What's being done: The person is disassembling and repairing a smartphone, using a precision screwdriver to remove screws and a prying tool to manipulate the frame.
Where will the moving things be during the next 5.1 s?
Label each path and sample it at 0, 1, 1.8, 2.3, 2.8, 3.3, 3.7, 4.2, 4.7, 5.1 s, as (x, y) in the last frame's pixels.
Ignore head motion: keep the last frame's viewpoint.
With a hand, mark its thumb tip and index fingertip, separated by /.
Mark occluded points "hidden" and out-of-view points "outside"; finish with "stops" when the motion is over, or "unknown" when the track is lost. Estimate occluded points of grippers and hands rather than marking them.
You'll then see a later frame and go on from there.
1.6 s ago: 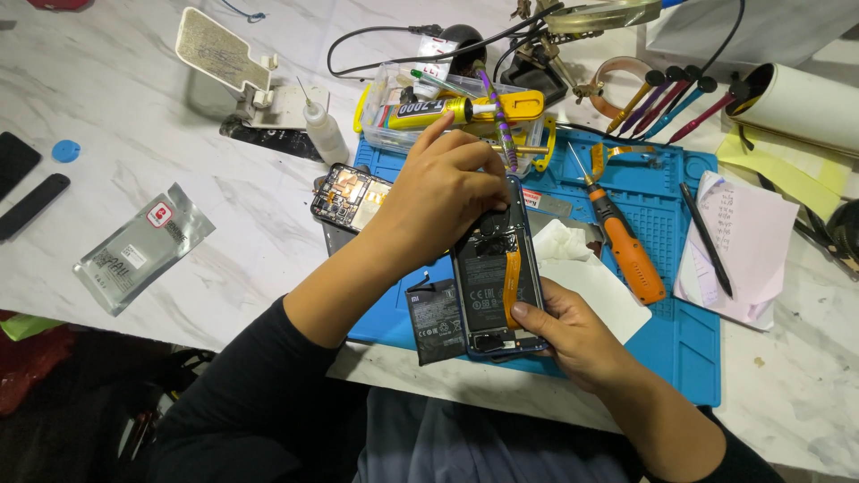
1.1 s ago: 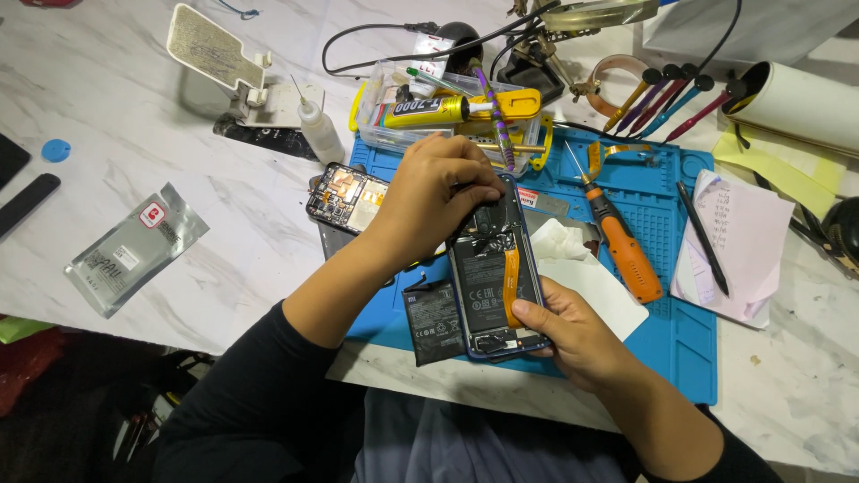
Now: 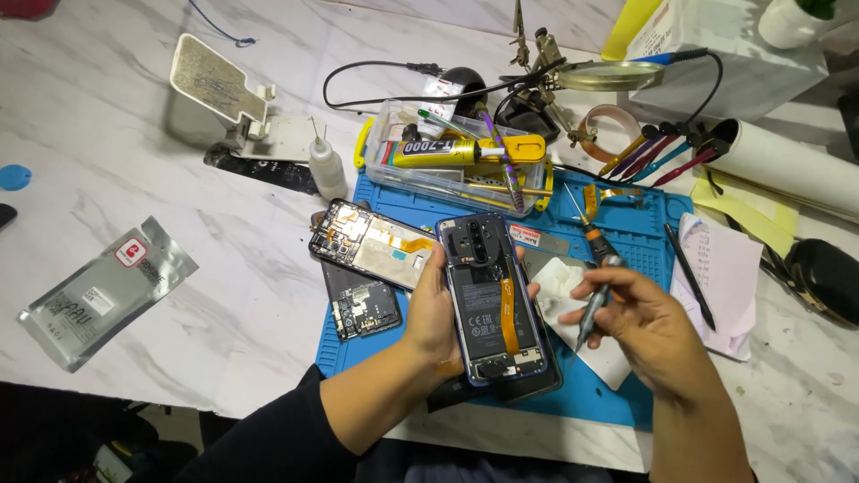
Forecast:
blue smartphone with exposed back: (491, 298) (531, 357) (534, 361) (533, 361) (533, 362) (533, 358) (530, 356) (526, 351) (527, 350) (533, 353)
gray metal precision screwdriver: (591, 311) (660, 285) (654, 285) (642, 284) (641, 284) (637, 304) (625, 306) (608, 311) (619, 322) (629, 349)
left hand: (439, 238)/(521, 253) (501, 284)/(572, 302) (507, 286)/(580, 310) (508, 284)/(581, 307) (507, 283)/(582, 308) (508, 284)/(580, 306) (508, 286)/(570, 310) (502, 281)/(567, 318) (501, 283)/(566, 307) (496, 287)/(571, 310)
right hand: (597, 315)/(586, 281) (639, 288)/(721, 285) (637, 291)/(711, 279) (633, 291)/(698, 272) (635, 291)/(698, 269) (615, 311)/(701, 308) (583, 316)/(677, 314) (587, 319)/(662, 328) (611, 326)/(678, 346) (612, 346)/(654, 359)

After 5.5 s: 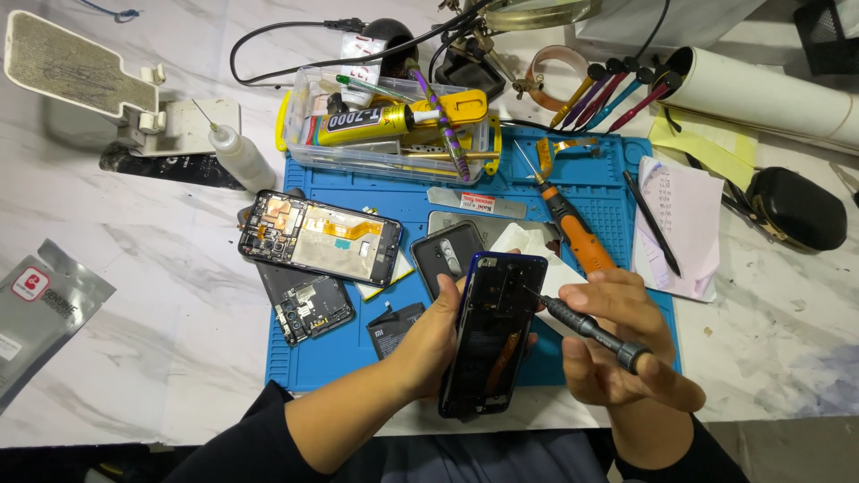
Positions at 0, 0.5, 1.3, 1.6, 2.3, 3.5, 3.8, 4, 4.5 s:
gray metal precision screwdriver: (591, 330) (578, 329) (592, 320) (658, 303) (631, 324) (594, 306) (576, 309) (629, 251) (581, 272)
left hand: (445, 274)/(527, 278) (440, 279)/(504, 247) (448, 290)/(512, 260) (444, 277)/(533, 283) (449, 284)/(538, 292) (452, 279)/(533, 300) (451, 273)/(525, 293) (487, 297)/(513, 274) (496, 311)/(520, 299)
right hand: (577, 339)/(645, 367) (553, 318)/(587, 324) (541, 317)/(646, 342) (616, 298)/(730, 316) (575, 308)/(693, 344) (569, 326)/(650, 324) (536, 309)/(625, 328) (625, 249)/(684, 227) (550, 291)/(505, 254)

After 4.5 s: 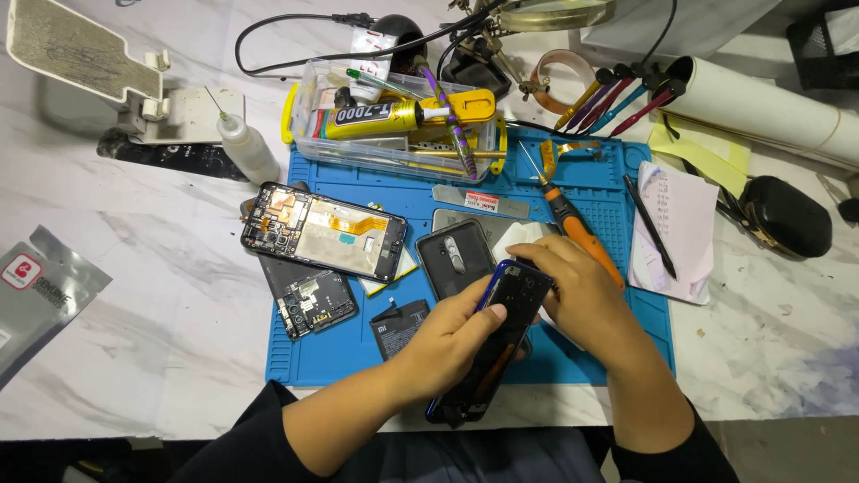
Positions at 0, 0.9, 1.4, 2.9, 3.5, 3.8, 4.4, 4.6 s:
blue smartphone with exposed back: (489, 342) (499, 349) (497, 348) (411, 251) (430, 269) (450, 294) (456, 294) (471, 296)
gray metal precision screwdriver: (583, 274) (518, 303) stops
left hand: (505, 307)/(528, 296) (519, 322)/(536, 330) (514, 320)/(525, 335) (340, 201)/(442, 189) (369, 221)/(466, 199) (388, 252)/(483, 218) (411, 314)/(468, 207) (441, 308)/(473, 209)
right hand: (554, 290)/(511, 252) (521, 311)/(513, 298) (514, 309)/(511, 299) (608, 227)/(609, 219) (513, 226)/(516, 205) (507, 219)/(509, 208) (504, 217)/(509, 206) (512, 210)/(518, 208)

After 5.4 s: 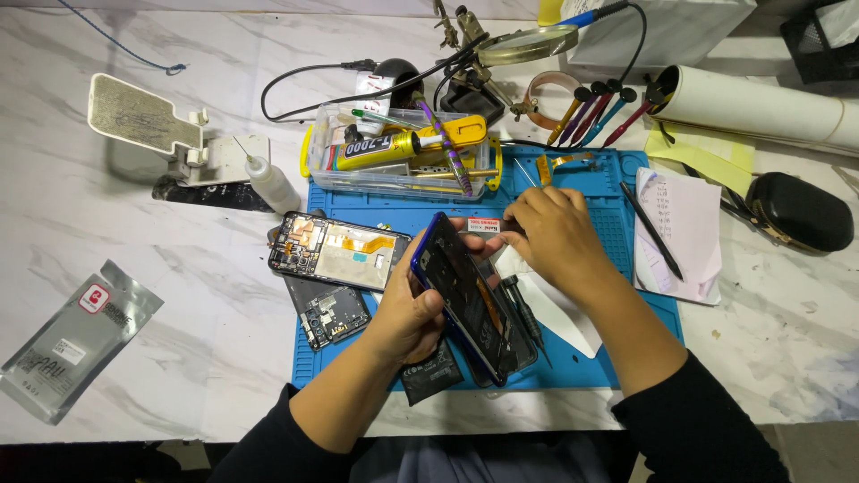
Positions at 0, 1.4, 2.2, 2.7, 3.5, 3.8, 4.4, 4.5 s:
blue smartphone with exposed back: (466, 298) (488, 307) (485, 304) (484, 305) (480, 300) (480, 303) (483, 308) (483, 310)
flat metal prying blade with red and white label: (485, 225) (537, 259) (563, 309) (563, 309) (555, 344) (550, 365) (571, 335) (572, 326)
left hand: (438, 298)/(462, 218) (474, 345)/(476, 241) (469, 342)/(477, 248) (466, 346)/(479, 250) (473, 353)/(480, 243) (476, 354)/(480, 247) (473, 344)/(484, 246) (469, 348)/(489, 248)
right hand: (502, 233)/(511, 221) (531, 264)/(533, 247) (496, 316)/(495, 307) (498, 319)/(495, 309) (495, 332)/(499, 328) (490, 339)/(496, 344) (493, 325)/(495, 321) (495, 324)/(494, 321)

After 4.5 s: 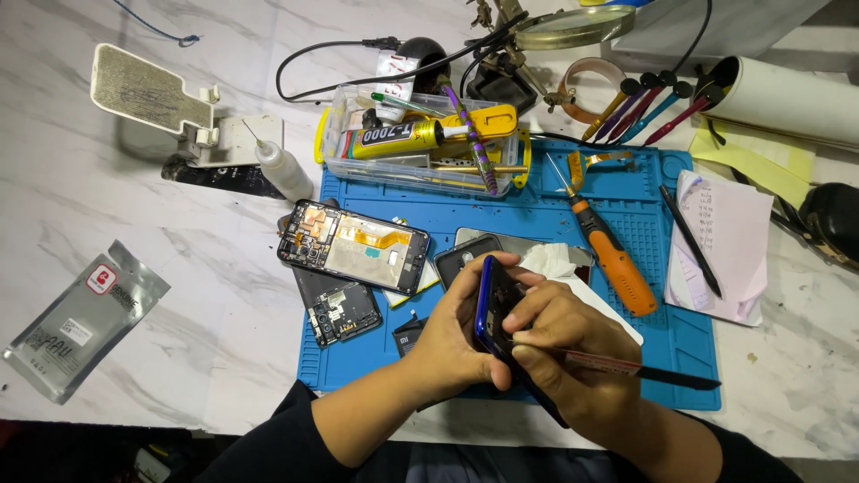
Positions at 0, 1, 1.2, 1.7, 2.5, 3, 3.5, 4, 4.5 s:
blue smartphone with exposed back: (509, 333) (505, 327) (506, 329) (493, 332) (490, 337) (500, 348) stops
flat metal prying blade with red and white label: (613, 366) (577, 426) (609, 387) (716, 313) (525, 223) stops
left hand: (491, 379)/(517, 260) (496, 380)/(510, 265) (498, 379)/(512, 262) (426, 288)/(502, 231) (430, 262)/(540, 257) (446, 278)/(555, 290) (442, 287)/(535, 256) (469, 276)/(548, 293) (442, 269)/(543, 293)
right hand: (521, 353)/(521, 349) (509, 373)/(516, 370) (514, 354)/(522, 354) (631, 273)/(641, 269) (561, 229)/(558, 223) (546, 267)/(561, 303) (544, 266)/(554, 302) (540, 261)/(554, 299) (537, 265)/(548, 293)

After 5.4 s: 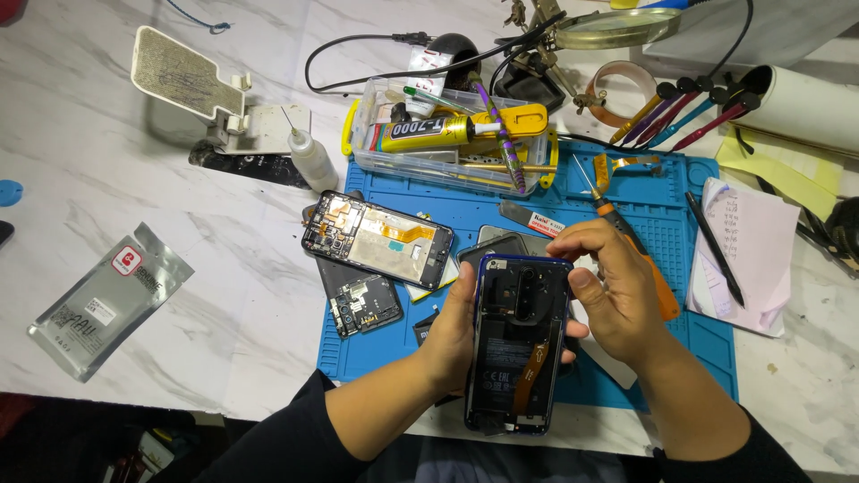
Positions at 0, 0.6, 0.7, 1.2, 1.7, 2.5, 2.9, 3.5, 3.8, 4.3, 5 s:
blue smartphone with exposed back: (518, 345) (510, 334) (490, 311) (485, 299) (488, 306) (510, 337) (513, 342) (514, 351) stops
gray metal precision screwdriver: hidden (574, 333) (574, 333) (568, 321) (573, 316) (588, 306) (544, 327) (537, 337) (519, 323) (536, 311) (536, 325)
left hand: (463, 263)/(567, 275) (449, 256)/(555, 267) (420, 240)/(533, 249) (419, 232)/(519, 235) (426, 236)/(525, 243) (459, 256)/(550, 273) (468, 263)/(561, 285) (470, 273)/(557, 291) (472, 269)/(543, 287) (478, 274)/(552, 297) (479, 272)/(550, 295)
right hand: (578, 268)/(557, 249) (580, 244)/(582, 242) (585, 252)/(585, 239) (573, 332)/(553, 292) (568, 325)/(562, 281) (582, 316)/(678, 308) (542, 338)/(624, 343) (522, 341)/(607, 357) (532, 331)/(586, 323) (538, 325)/(616, 303) (528, 333)/(616, 336)

